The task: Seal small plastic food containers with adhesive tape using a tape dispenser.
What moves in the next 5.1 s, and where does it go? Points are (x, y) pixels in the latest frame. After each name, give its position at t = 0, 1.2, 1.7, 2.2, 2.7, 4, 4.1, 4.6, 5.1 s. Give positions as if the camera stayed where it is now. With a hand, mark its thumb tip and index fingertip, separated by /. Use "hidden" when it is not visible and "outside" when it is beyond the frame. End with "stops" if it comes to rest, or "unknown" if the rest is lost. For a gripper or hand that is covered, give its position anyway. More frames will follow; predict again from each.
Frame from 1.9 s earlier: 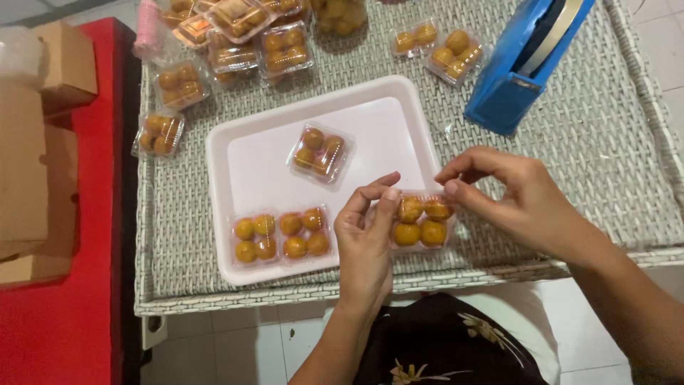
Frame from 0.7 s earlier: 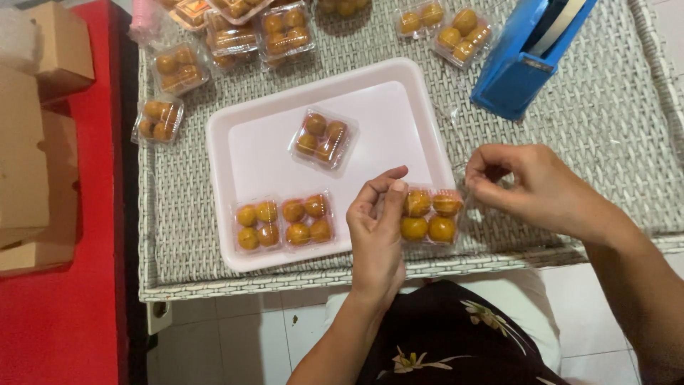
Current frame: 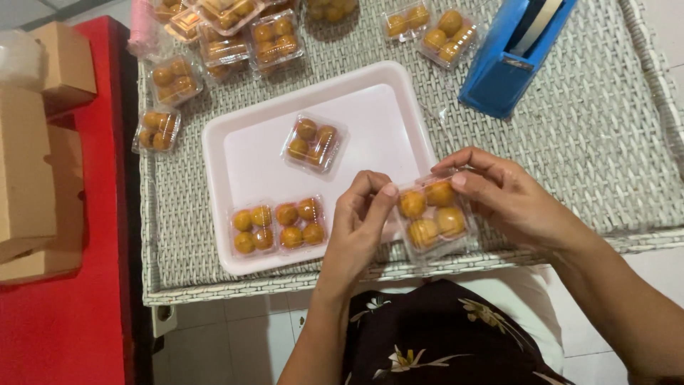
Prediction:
clear plastic box of four round cookies: (433, 217) (446, 216) (433, 199) (423, 226) (418, 236) (177, 167) (174, 169) (167, 179) (167, 179)
left hand: (392, 186)/(391, 203) (404, 197)/(402, 215) (429, 212)/(405, 184) (414, 225)/(404, 202) (407, 232)/(399, 213) (165, 166)/(159, 170) (162, 166)/(154, 170) (299, 143)/(276, 119) (359, 159)/(352, 115)
right hand: (454, 179)/(436, 173) (462, 176)/(445, 172) (469, 170)/(450, 163) (460, 192)/(454, 200) (455, 194)/(443, 196) (534, 155)/(533, 145) (530, 159)/(528, 148) (520, 172)/(512, 165) (591, 63)/(573, 60)

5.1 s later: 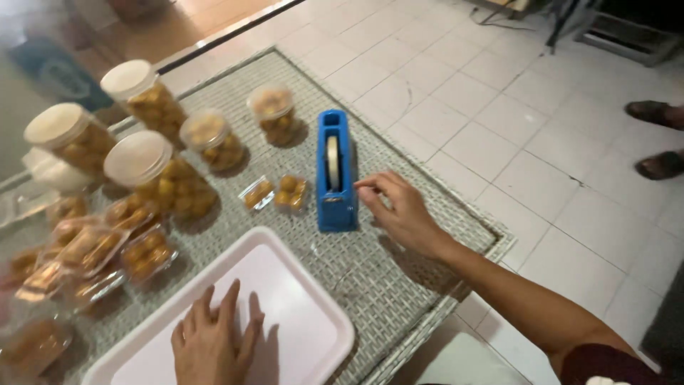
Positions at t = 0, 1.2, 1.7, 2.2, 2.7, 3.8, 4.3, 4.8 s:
strip of clear adhesive tape: hidden hidden (335, 198) (329, 204) (333, 224) (332, 227) (336, 224) (348, 241)
left hand: (257, 316)/(236, 282) (360, 275)/(351, 243) (371, 262)/(356, 226) (338, 212)/(337, 221) (334, 226)/(338, 230) (336, 230)/(341, 236) (341, 230)/(347, 235) (347, 250)/(349, 254)
right hand: (362, 190)/(356, 189) (322, 192)/(327, 198) (328, 189)/(330, 193) (325, 195)/(331, 207) (335, 207)/(337, 214) (326, 209)/(333, 209) (327, 208)/(338, 212) (350, 220)/(346, 224)

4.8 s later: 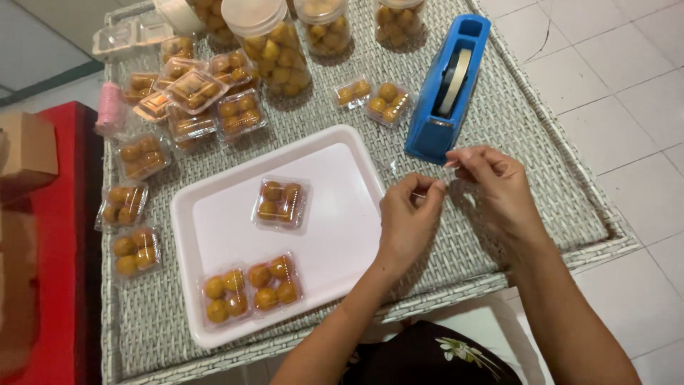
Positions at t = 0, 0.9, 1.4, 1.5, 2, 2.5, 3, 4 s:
strip of clear adhesive tape: (446, 174) (434, 215) (415, 221) (409, 228) (402, 250) (400, 270) (400, 258) (368, 273)
left hand: (440, 183)/(438, 188) (431, 223)/(429, 226) (411, 236)/(413, 240) (410, 244)/(409, 246) (400, 264)/(402, 254) (398, 278)/(394, 275) (386, 266)/(384, 271) (372, 270)/(374, 271)
right hand: (460, 153)/(452, 156) (438, 228)/(437, 210) (435, 225)/(422, 209) (433, 229)/(413, 206) (413, 268)/(388, 229) (410, 275)/(394, 261) (413, 249)/(407, 252) (416, 210)/(417, 204)

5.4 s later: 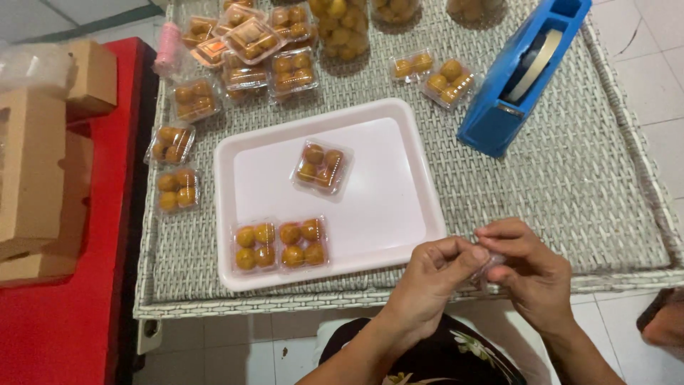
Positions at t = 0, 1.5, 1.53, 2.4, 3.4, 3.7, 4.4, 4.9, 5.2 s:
clear plastic box of four round cookies: (321, 167) (320, 162) (321, 162) (371, 214) (346, 281) (340, 279) (384, 248) (403, 254) (403, 252)
clear plastic box of four round cookies: (449, 82) (449, 82) (449, 82) (449, 82) (437, 82) (431, 86) (443, 88) stops
strip of clear adhesive tape: (484, 263) hidden hidden hidden hidden hidden (524, 179) stops
left hand: (485, 252)/(484, 266) (329, 163)/(301, 160) (329, 165)/(300, 158) (378, 217)/(360, 182) (342, 279)/(329, 255) (325, 269)/(324, 253) (376, 242)/(369, 228) (387, 231)/(392, 233) (382, 221)/(391, 235)
right hand: (496, 276)/(485, 245) (521, 211)/(527, 194) (520, 211)/(527, 192) (485, 187)/(488, 165) (426, 106)/(450, 58) (424, 115)/(432, 31) (402, 216)/(391, 217) (433, 226)/(431, 233) (436, 227)/(431, 232)

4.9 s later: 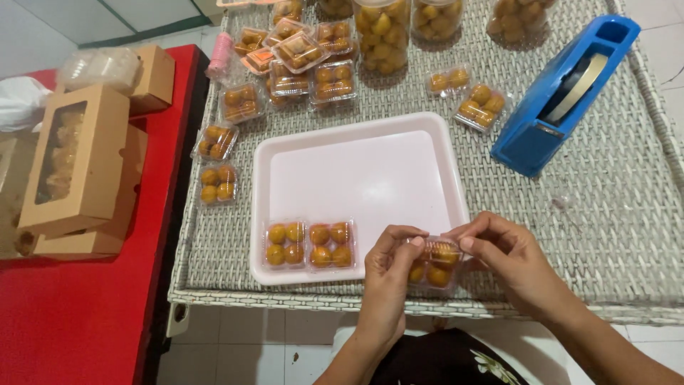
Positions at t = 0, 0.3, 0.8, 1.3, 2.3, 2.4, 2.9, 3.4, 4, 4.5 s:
clear plastic box of four round cookies: (433, 264) (433, 262) (443, 251) (431, 242) (442, 237) (446, 236) (437, 237) (453, 260) (478, 241) (481, 230)
left hand: (420, 240)/(425, 242) (415, 230)/(424, 244) (439, 237)/(430, 212) (421, 221)/(417, 199) (436, 230)/(423, 196) (436, 231)/(424, 195) (426, 235)/(418, 209) (453, 242)/(447, 235) (475, 224)/(472, 207) (479, 214)/(479, 201)
right hand: (465, 239)/(463, 246) (468, 240)/(463, 245) (476, 230)/(474, 234) (481, 209)/(462, 209) (473, 215)/(470, 217) (481, 212)/(477, 217) (485, 243)/(477, 244) (561, 115)/(544, 103) (556, 126)/(535, 116) (563, 124)/(554, 121)

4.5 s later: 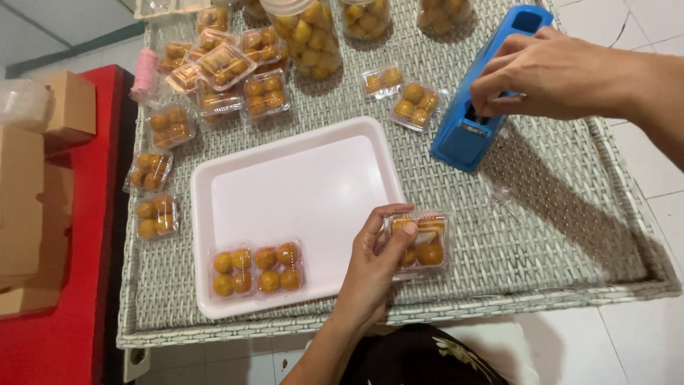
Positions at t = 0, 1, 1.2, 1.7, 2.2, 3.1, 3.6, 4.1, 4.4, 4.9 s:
clear plastic box of four round cookies: (417, 242) (393, 219) (387, 223) (378, 224) (373, 225) hidden hidden (365, 221) (366, 219) (364, 210)
strip of clear adhesive tape: hidden (413, 198) (404, 202) (391, 204) (381, 207) (383, 211) (385, 203) (386, 204) (388, 204) (383, 199)
left hand: (413, 226)/(414, 210) (404, 217)/(393, 193) (402, 227)/(385, 194) (390, 223)/(375, 195) (384, 226)/(368, 203) (357, 205)/(364, 204) (372, 205)/(371, 203) (369, 209)/(379, 209) (369, 209)/(377, 210) (373, 204)/(366, 205)
right hand: (494, 119)/(486, 115) (422, 198)/(421, 200) (404, 198)/(423, 205) (389, 208)/(405, 207) (382, 207)/(402, 204) (389, 209)/(406, 208) (384, 201)/(413, 203) (393, 206)/(417, 205) (390, 205)/(418, 201) (382, 196)/(408, 201)

